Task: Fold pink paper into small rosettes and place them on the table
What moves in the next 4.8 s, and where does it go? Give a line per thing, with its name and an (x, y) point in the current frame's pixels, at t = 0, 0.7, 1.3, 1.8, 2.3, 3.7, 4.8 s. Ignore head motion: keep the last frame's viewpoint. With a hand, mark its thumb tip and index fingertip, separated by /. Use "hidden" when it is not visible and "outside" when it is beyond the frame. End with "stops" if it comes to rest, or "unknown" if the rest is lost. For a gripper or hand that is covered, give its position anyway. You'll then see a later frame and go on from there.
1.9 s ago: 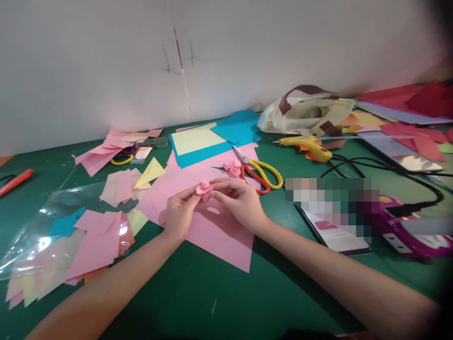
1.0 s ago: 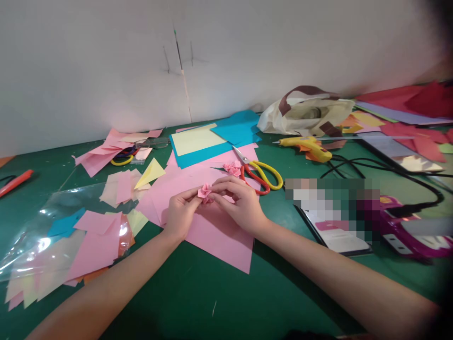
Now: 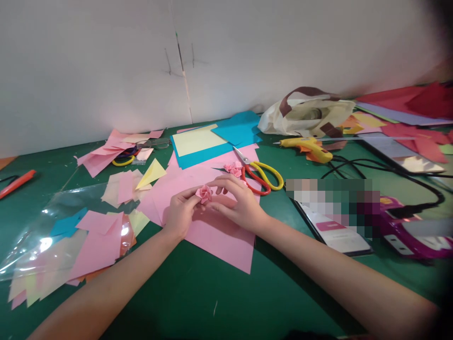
pink paper rosette: (205, 194) (204, 194) (208, 201) (207, 197) (205, 195) (209, 202) (208, 198)
left hand: (207, 192)/(210, 189) (207, 193)/(210, 188) (210, 195)/(214, 197) (208, 194)/(211, 188) (207, 194)/(209, 186) (209, 196)/(216, 206) (207, 189)/(214, 206)
right hand: (209, 202)/(206, 188) (219, 193)/(206, 195) (217, 194)/(203, 195) (216, 196)/(211, 196) (214, 197)/(209, 194) (218, 199)/(209, 203) (217, 195)/(212, 200)

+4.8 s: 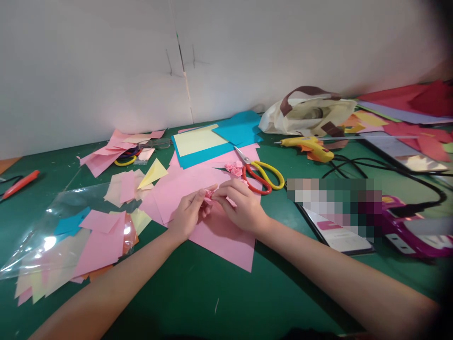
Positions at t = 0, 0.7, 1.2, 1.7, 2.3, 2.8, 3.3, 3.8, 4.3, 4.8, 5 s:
pink paper rosette: (209, 197) (211, 207) (209, 199) (205, 199) (205, 198) (211, 189) (209, 195) (211, 190) (213, 191) (212, 194) (212, 195)
left hand: (208, 188)/(215, 205) (210, 202)/(217, 223) (207, 197)/(214, 185) (203, 200)/(209, 182) (206, 194)/(206, 195) (209, 192)/(214, 182) (207, 190)/(217, 188) (208, 195)/(214, 183) (211, 195)/(219, 191) (214, 195)/(215, 208) (212, 194)/(212, 209)
right hand: (218, 194)/(213, 199) (219, 202)/(209, 209) (217, 196)/(215, 201) (212, 200)/(210, 202) (211, 198)/(209, 200) (217, 190)/(214, 194) (216, 196)/(210, 199) (216, 191)/(213, 194) (214, 190)/(214, 195) stops

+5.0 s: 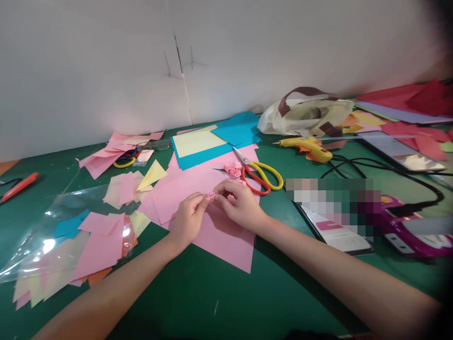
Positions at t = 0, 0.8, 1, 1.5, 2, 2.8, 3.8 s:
left hand: (211, 196)/(211, 210) (206, 189)/(207, 181) (208, 192)/(206, 183) (209, 196)/(205, 189) (204, 190)/(202, 190) (210, 194)/(207, 188) (210, 195)/(209, 186)
right hand: (215, 195)/(215, 199) (216, 191)/(213, 194) (217, 190)/(212, 185) (210, 196)/(207, 191) (211, 195)/(207, 185) (216, 192)/(204, 190) (213, 195)/(206, 187)

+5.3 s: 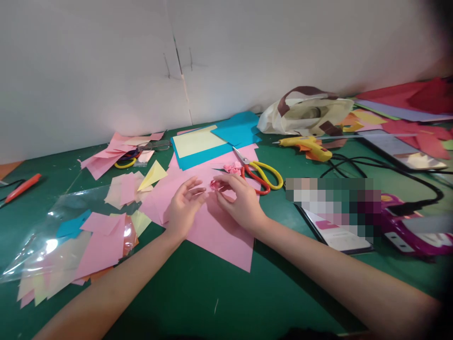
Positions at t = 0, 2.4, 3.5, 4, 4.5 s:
small pink paper square: (172, 192) (207, 190) (215, 185) (207, 197) (204, 193)
left hand: (206, 192)/(198, 179) (201, 188)/(203, 177) (210, 194)/(203, 196) (197, 186)/(196, 197) (194, 186)/(196, 190)
right hand: (220, 191)/(212, 181) (216, 193)/(214, 184) (219, 185)/(225, 166) (222, 183)/(220, 180) (211, 197)/(213, 181)

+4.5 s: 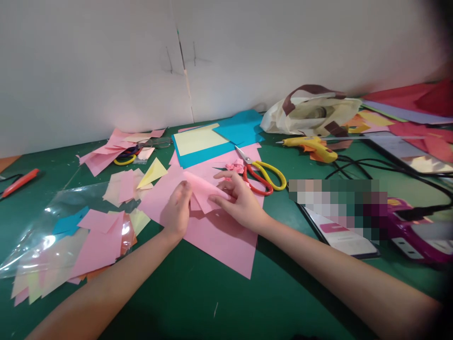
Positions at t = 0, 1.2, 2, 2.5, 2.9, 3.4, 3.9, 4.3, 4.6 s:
small pink paper square: (205, 193) (216, 183) (218, 183) (224, 177) (224, 178) (229, 177) stops
left hand: (196, 185)/(197, 189) (203, 187)/(200, 190) (205, 189)/(203, 189) (220, 204)/(217, 201) (219, 205)/(220, 207) (218, 203)/(214, 202) (223, 205)/(221, 208) (221, 207)/(222, 215) (224, 208)/(218, 219)
right hand: (213, 197)/(216, 181) (208, 196)/(216, 202) (209, 194)/(215, 202) (215, 187)/(216, 194) (214, 189)/(219, 201) (217, 186)/(219, 194) (218, 185)/(226, 193) stops

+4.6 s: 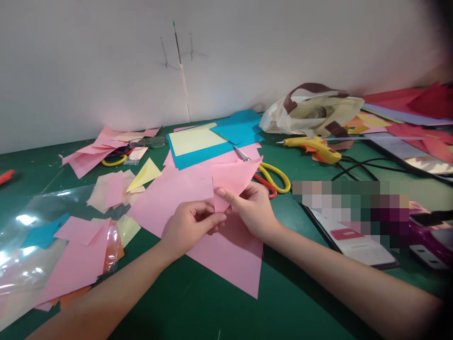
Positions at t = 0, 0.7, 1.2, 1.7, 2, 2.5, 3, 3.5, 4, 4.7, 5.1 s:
small pink paper square: (232, 178) (227, 177) (228, 177) (227, 179) (225, 182) (219, 182) (222, 186) (220, 188) (222, 187) (203, 194) (199, 201)
left hand: (226, 215)/(218, 228) (222, 211)/(214, 221) (220, 210)/(214, 222) (220, 209)/(208, 222) (221, 212)/(216, 220) (211, 200)/(214, 214) (216, 205)/(210, 219) (215, 204)/(213, 220) (213, 204)/(211, 221) (209, 202)/(202, 216) (217, 207)/(214, 228)
right hand: (217, 190)/(224, 199) (212, 195)/(216, 206) (212, 196)/(217, 206) (214, 194)/(220, 203) (217, 192)/(222, 198) (211, 195)/(216, 205) (217, 191)/(227, 205) (230, 177)/(233, 189) (255, 167)/(233, 171) (222, 202)/(231, 201) (272, 175)/(276, 178)

